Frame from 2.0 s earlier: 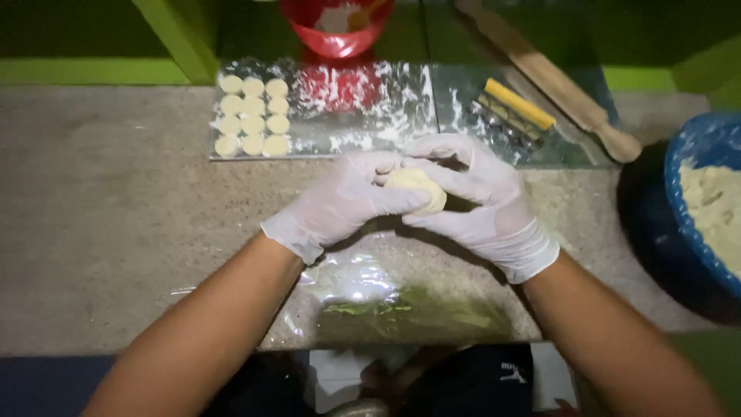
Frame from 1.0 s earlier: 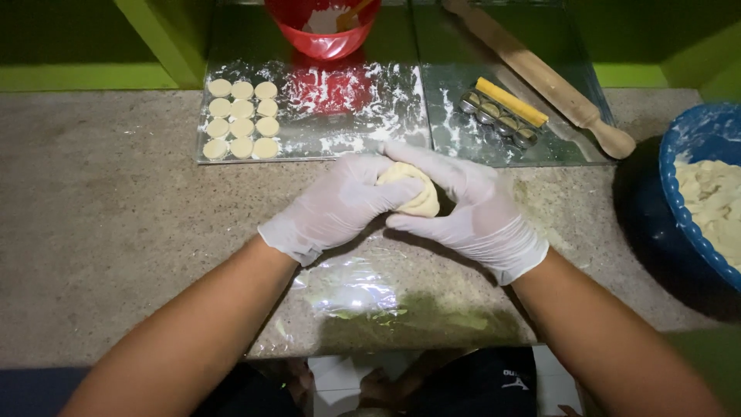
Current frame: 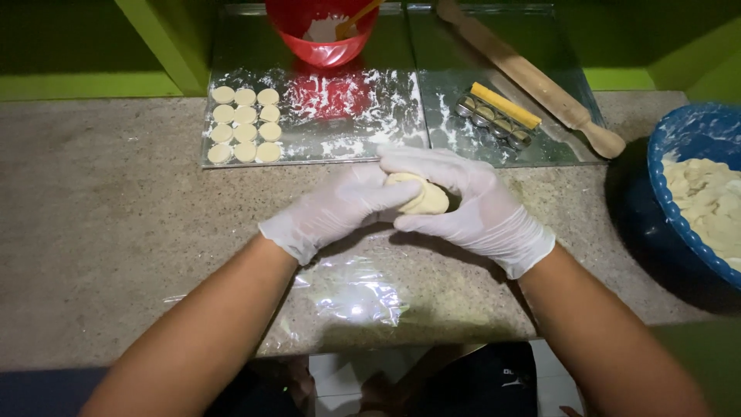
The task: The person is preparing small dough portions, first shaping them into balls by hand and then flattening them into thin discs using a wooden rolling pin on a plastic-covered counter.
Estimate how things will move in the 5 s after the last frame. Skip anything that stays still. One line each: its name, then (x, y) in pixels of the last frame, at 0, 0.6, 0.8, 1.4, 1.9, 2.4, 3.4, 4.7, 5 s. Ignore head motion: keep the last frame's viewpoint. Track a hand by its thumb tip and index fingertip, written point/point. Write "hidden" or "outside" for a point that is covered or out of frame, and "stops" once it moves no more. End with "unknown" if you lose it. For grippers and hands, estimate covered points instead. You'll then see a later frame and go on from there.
pale lump of dough: (418, 195) (408, 197) (389, 154) (362, 158) (379, 182) (394, 204) (364, 181) (339, 146) (354, 158)
yellow-handled pastry brush: (357, 17) (357, 17) (357, 17) (357, 17) (342, 21) (312, 26) hidden (427, 241) (441, 220)
left hand: (419, 189)/(419, 213) (420, 208)/(411, 227) (407, 162)/(420, 142) (396, 165)/(380, 195) (398, 190)/(374, 224) (422, 195)/(414, 197) (376, 130)/(390, 167) (320, 105)/(358, 129) (347, 117)/(373, 152)
right hand: (392, 231)/(384, 159) (374, 255)/(411, 116) (426, 247)/(423, 104) (406, 83)/(397, 85) (356, 22)/(362, 5) (384, 106)/(389, 96) (396, 20)/(405, 18) (491, 262)/(484, 242) (506, 225)/(493, 213)

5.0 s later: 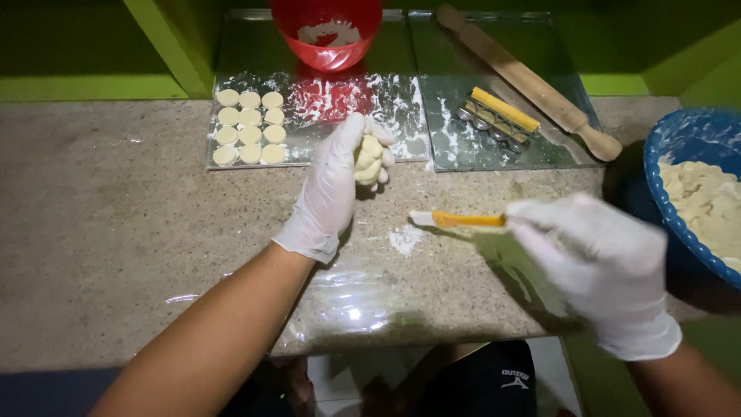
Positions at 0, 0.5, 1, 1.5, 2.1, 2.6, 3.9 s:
pale lump of dough: (368, 160) (365, 169) (360, 173) (362, 171) (372, 170) (373, 176) (384, 181)
yellow-handled pastry brush: (456, 219) (386, 18) (353, 20) (336, 21) (456, 92) (461, 211) (498, 171)
left hand: (362, 120)/(386, 154) (348, 118)/(381, 156) (343, 119)/(377, 156) (345, 119)/(377, 157) (359, 113)/(398, 150) (360, 123)/(400, 155) (384, 129)/(415, 180)
right hand: (516, 225)/(504, 213) (446, 15)/(434, 35) unknown

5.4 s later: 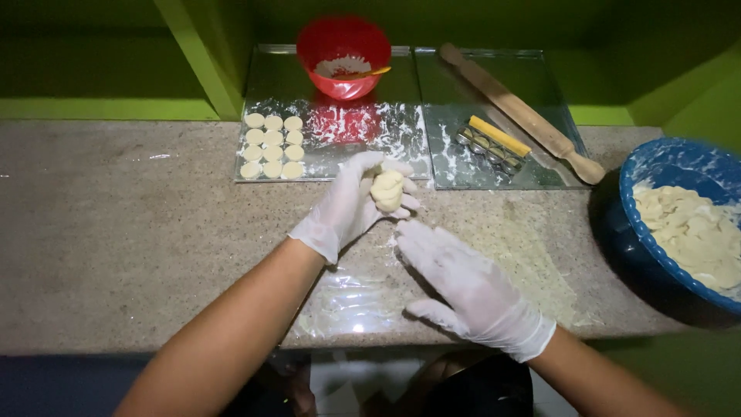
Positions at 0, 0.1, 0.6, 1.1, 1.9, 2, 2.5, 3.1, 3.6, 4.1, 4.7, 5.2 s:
pale lump of dough: (388, 191) (397, 195) (403, 195) (413, 203) (430, 217) (432, 219) (394, 190) (424, 199) (387, 210) (443, 216) (414, 250) (411, 253)
left hand: (382, 154)/(418, 173) (388, 152)/(429, 183) (392, 147)/(441, 205) (398, 145)/(379, 210) (407, 160)/(473, 206) (436, 194)/(471, 201) (405, 157)/(424, 176) (401, 149)/(437, 182) (414, 160)/(389, 224) (378, 137)/(468, 188) (357, 124)/(417, 139) (326, 119)/(389, 118)
right hand: (405, 310)/(398, 241) (399, 302)/(397, 228) (380, 291)/(389, 211) (411, 287)/(407, 243) (437, 224)/(431, 223) (426, 223)/(435, 222) (402, 281)/(415, 262) (397, 298)/(399, 215) (413, 288)/(409, 240) (421, 219)/(431, 174) (381, 264)/(403, 248) (356, 274)/(354, 204)

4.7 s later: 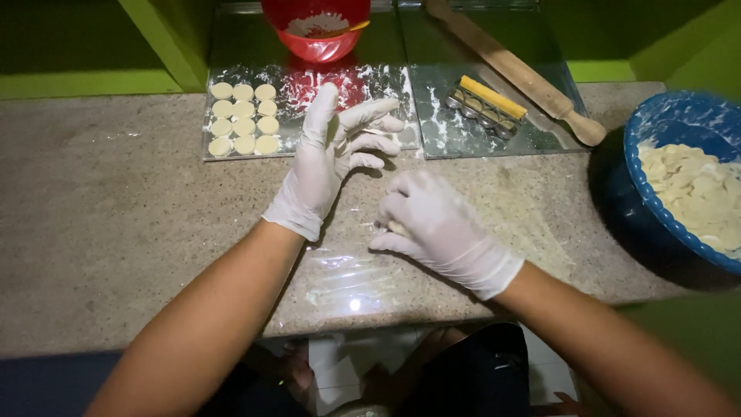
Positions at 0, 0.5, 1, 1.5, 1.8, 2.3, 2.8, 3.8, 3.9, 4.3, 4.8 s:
pale lump of dough: (399, 226) (395, 229) (390, 234) (394, 213) (402, 229) (404, 216) (405, 217) (405, 218) (404, 218) (403, 217) (413, 195)
left hand: (325, 86)/(397, 103) (290, 83)/(364, 80) (283, 82)/(353, 70) (316, 90)/(377, 75) (348, 98)/(390, 89) (332, 99)/(393, 96) (331, 100)/(393, 97) (340, 99)/(401, 101) (341, 102)/(402, 104) (412, 148)/(415, 138) (426, 209)/(417, 219)
right hand: (365, 243)/(389, 225) (339, 255)/(331, 179) (366, 258)/(362, 168) (394, 237)/(382, 207) (404, 217)/(389, 206) (406, 281)/(397, 216) (404, 258)/(407, 190) (408, 269)/(399, 182) (410, 266)/(401, 191) (404, 241)/(400, 170) (412, 208)/(414, 172)

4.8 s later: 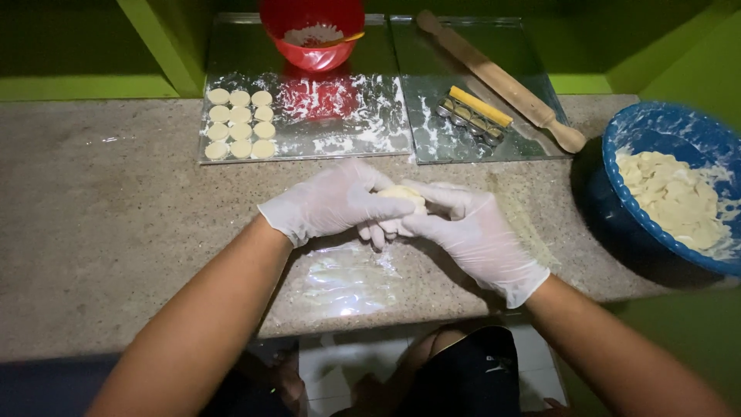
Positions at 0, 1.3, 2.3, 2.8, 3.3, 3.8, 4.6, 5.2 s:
pale lump of dough: (401, 200) (404, 221) (408, 208) (406, 208) (404, 227) (412, 216) (394, 243) (402, 234)
left hand: (413, 214)/(405, 224) (415, 199)/(406, 229) (401, 220)/(390, 242) (405, 216)/(394, 237) (408, 225)/(403, 243) (402, 217)/(405, 238) (399, 224)/(390, 240) (393, 245)/(393, 241)
right hand: (400, 213)/(402, 178) (404, 224)/(396, 203) (416, 216)/(413, 185) (415, 216)/(416, 187) (419, 204)/(411, 202) (409, 209)/(418, 190) (408, 211)/(408, 213) (409, 208)/(415, 213)

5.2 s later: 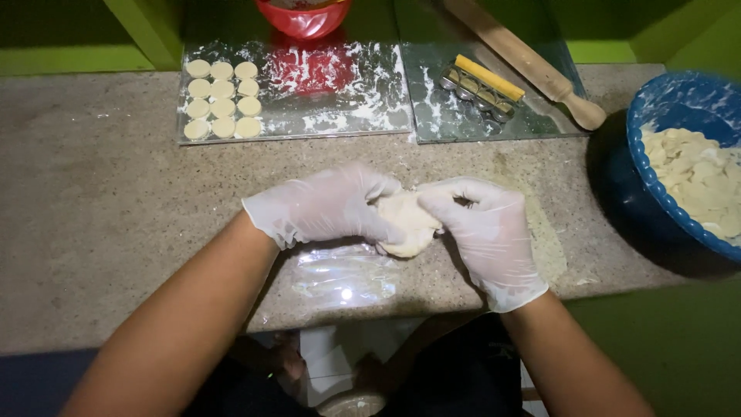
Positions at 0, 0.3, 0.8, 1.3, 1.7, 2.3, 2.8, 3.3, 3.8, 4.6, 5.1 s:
pale lump of dough: (406, 222) (420, 203) (426, 203) (419, 233) (412, 213) (415, 216) (413, 215) (404, 193) (407, 205) (401, 198) (385, 185)
left hand: (397, 233)/(397, 229) (406, 238)/(390, 232) (405, 237)/(392, 250) (407, 217)/(399, 215) (397, 210)/(399, 196) (399, 202)/(394, 222) (402, 210)/(384, 231) (419, 204)/(395, 216) (428, 214)/(416, 236) (431, 240)/(416, 209) (406, 220)/(407, 200)
right hand: (414, 193)/(421, 199) (403, 207)/(414, 190) (395, 218)/(400, 190) (410, 219)/(407, 197) (431, 199)/(424, 173) (426, 194)/(429, 181) (425, 192)/(432, 173) (410, 208)/(418, 188) (412, 206)/(414, 191) (419, 197)/(431, 207) (401, 259)/(457, 129)

